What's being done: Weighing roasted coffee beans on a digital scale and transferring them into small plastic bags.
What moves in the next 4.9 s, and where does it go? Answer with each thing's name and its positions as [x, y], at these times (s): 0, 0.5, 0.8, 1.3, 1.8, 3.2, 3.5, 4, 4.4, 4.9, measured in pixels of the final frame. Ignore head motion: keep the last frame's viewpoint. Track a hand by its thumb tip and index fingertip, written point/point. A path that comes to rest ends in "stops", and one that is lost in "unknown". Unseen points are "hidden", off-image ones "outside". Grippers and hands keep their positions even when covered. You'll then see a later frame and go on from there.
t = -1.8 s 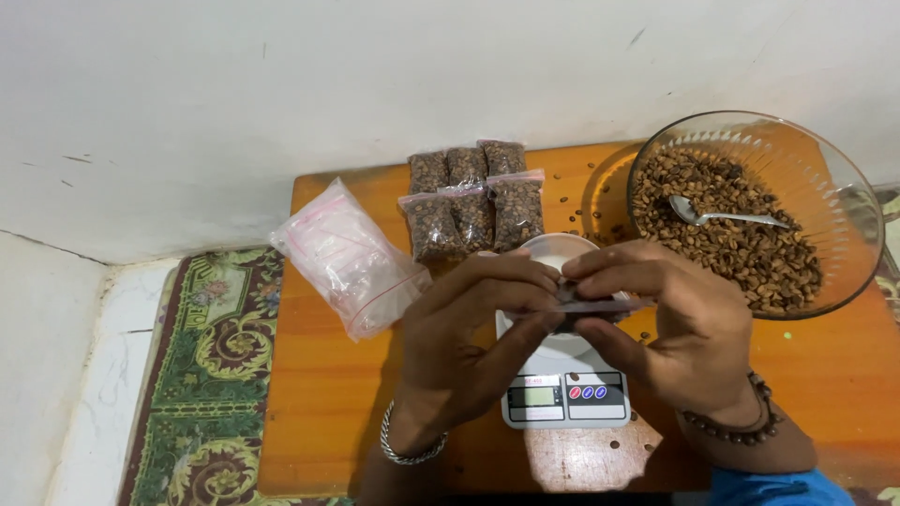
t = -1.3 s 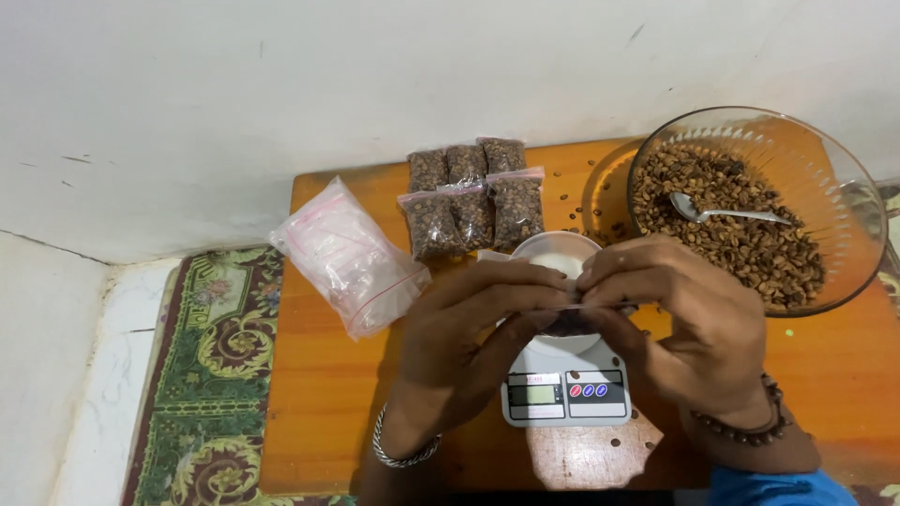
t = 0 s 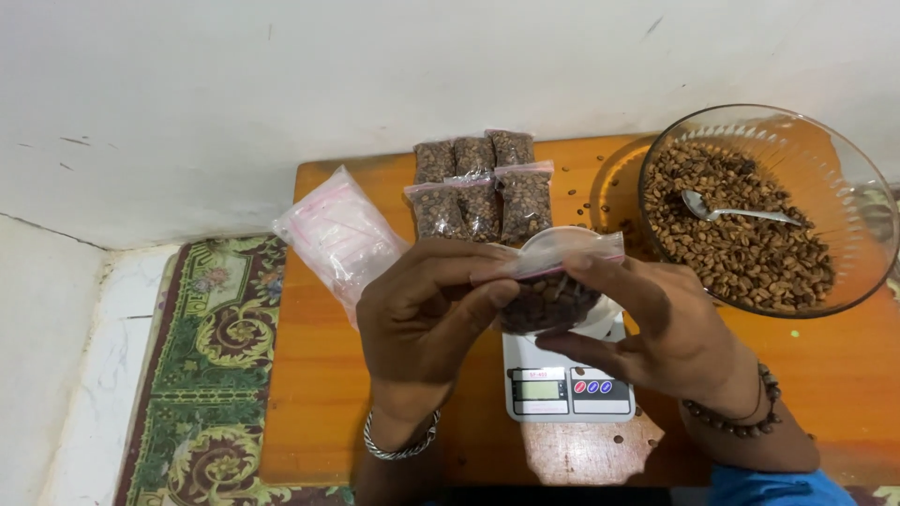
small zip bag of coffee beans: [548, 288] [567, 158] [473, 182] [472, 195] [477, 201] hidden [471, 204] [467, 201] [478, 208] [478, 208]
left hand: [509, 292]/[500, 272] [449, 285]/[432, 235] [428, 283]/[414, 236] [407, 281]/[395, 240] [406, 276]/[390, 244] [426, 285]/[414, 250] [424, 288]/[416, 253] [431, 285]/[423, 253] [441, 280]/[432, 249] [484, 285]/[469, 254]
right hand: [552, 348]/[574, 263] [561, 216]/[592, 110] [507, 207]/[494, 151] [495, 209]/[492, 175] [492, 218]/[493, 165] [466, 236]/[420, 174] [498, 240]/[447, 165] [491, 243]/[437, 157] [638, 145]/[639, 54] [748, 212]/[748, 200]

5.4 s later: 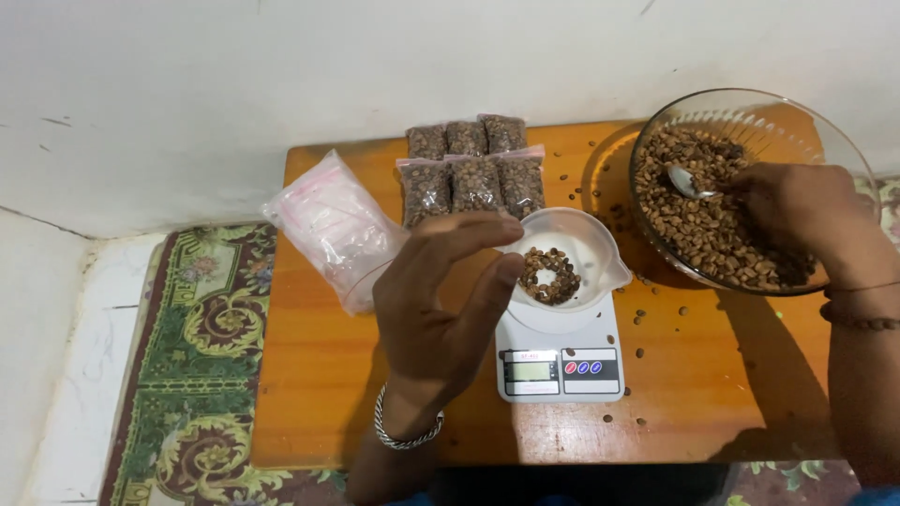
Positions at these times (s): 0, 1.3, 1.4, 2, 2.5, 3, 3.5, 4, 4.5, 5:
metal spoon: [710, 193] [747, 160] [744, 166] [735, 198] [727, 205] [652, 252] [687, 218] [676, 225] [694, 204] [685, 218]
left hand: [523, 266]/[511, 236] [453, 256]/[451, 237] [453, 257]/[451, 239] [464, 249]/[478, 270] [474, 254]/[480, 263] [476, 255]/[482, 265] [474, 258]/[485, 257] [474, 250]/[473, 274] stops
right hand: [754, 194]/[747, 181] [764, 162]/[769, 156] [749, 165]/[745, 168] [742, 199]/[735, 201] [750, 204]/[738, 209] [679, 269]/[672, 266] [698, 231]/[699, 227] [704, 240]/[688, 246] [680, 232]/[684, 221] [681, 232]/[685, 227]

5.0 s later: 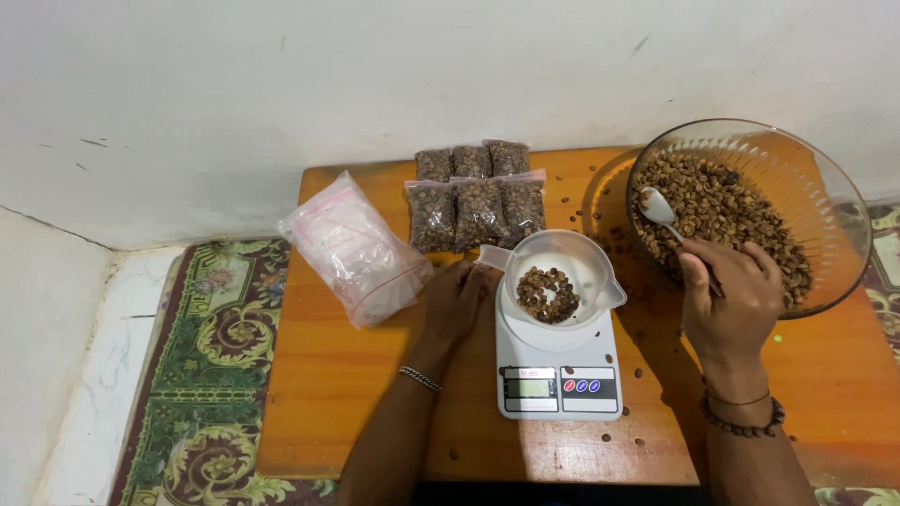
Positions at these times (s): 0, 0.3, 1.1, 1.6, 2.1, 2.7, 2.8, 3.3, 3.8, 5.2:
metal spoon: [679, 238] [684, 238] [707, 229] [682, 247] [688, 244] [643, 283] [668, 261] [737, 248] [737, 178] [752, 136]
right hand: [682, 250]/[686, 246] [693, 254]/[691, 252] [708, 253]/[704, 245] [695, 256]/[693, 263] [699, 256]/[695, 261] [663, 308]/[655, 314] [685, 289]/[675, 297] [781, 237]/[785, 259] [743, 165]/[724, 184] [747, 131]/[727, 161]

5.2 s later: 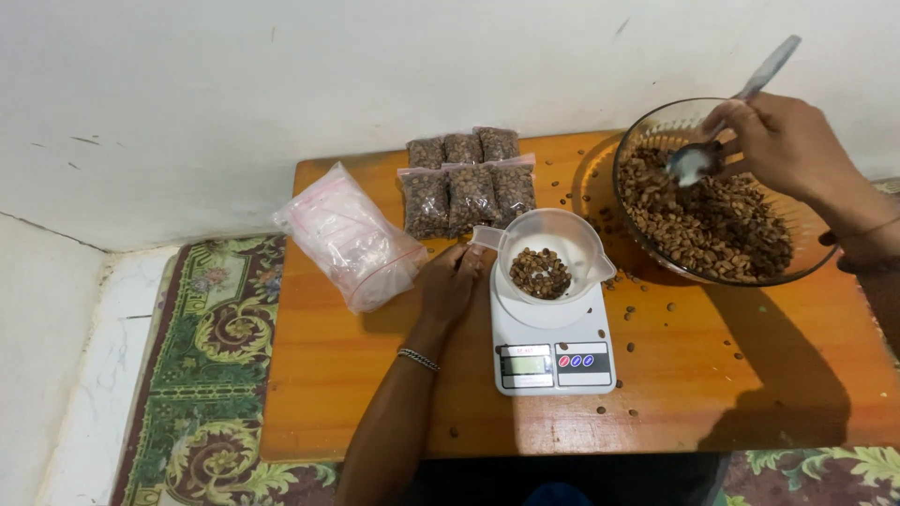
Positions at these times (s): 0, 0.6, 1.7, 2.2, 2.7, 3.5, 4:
metal spoon: [731, 112] [737, 142] [740, 125] [739, 133] [749, 92] [737, 147] [732, 107]
right hand: [726, 108]/[709, 138] [727, 152]/[716, 183] [735, 123]/[719, 136] [729, 127]/[719, 168] [734, 87]/[725, 105] [731, 146]/[715, 181] [719, 106]/[704, 146]

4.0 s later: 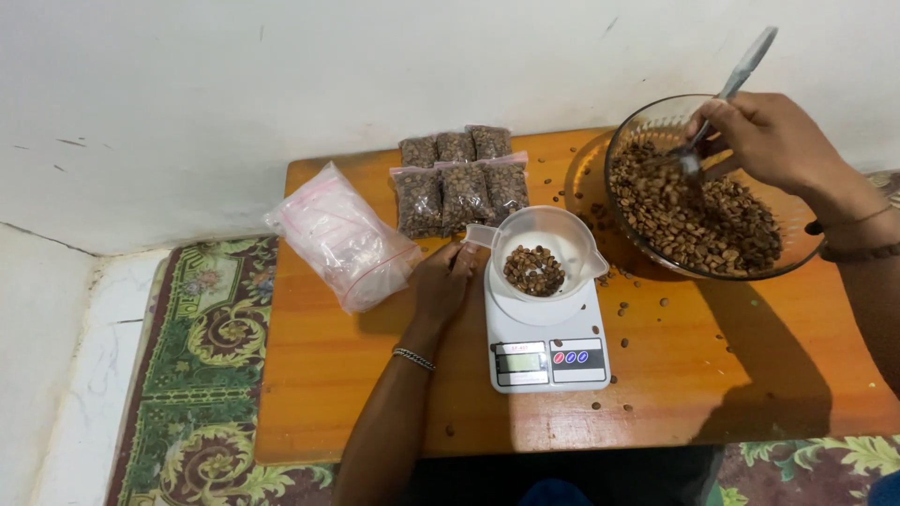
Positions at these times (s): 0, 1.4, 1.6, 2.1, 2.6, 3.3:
metal spoon: [720, 103] [681, 156] [637, 184] [744, 148] [739, 176] [696, 221]
right hand: [707, 102]/[693, 142] [686, 135]/[665, 167] [635, 170]/[612, 193] [749, 128]/[733, 153] [792, 142]/[765, 157] [750, 187]/[725, 207]

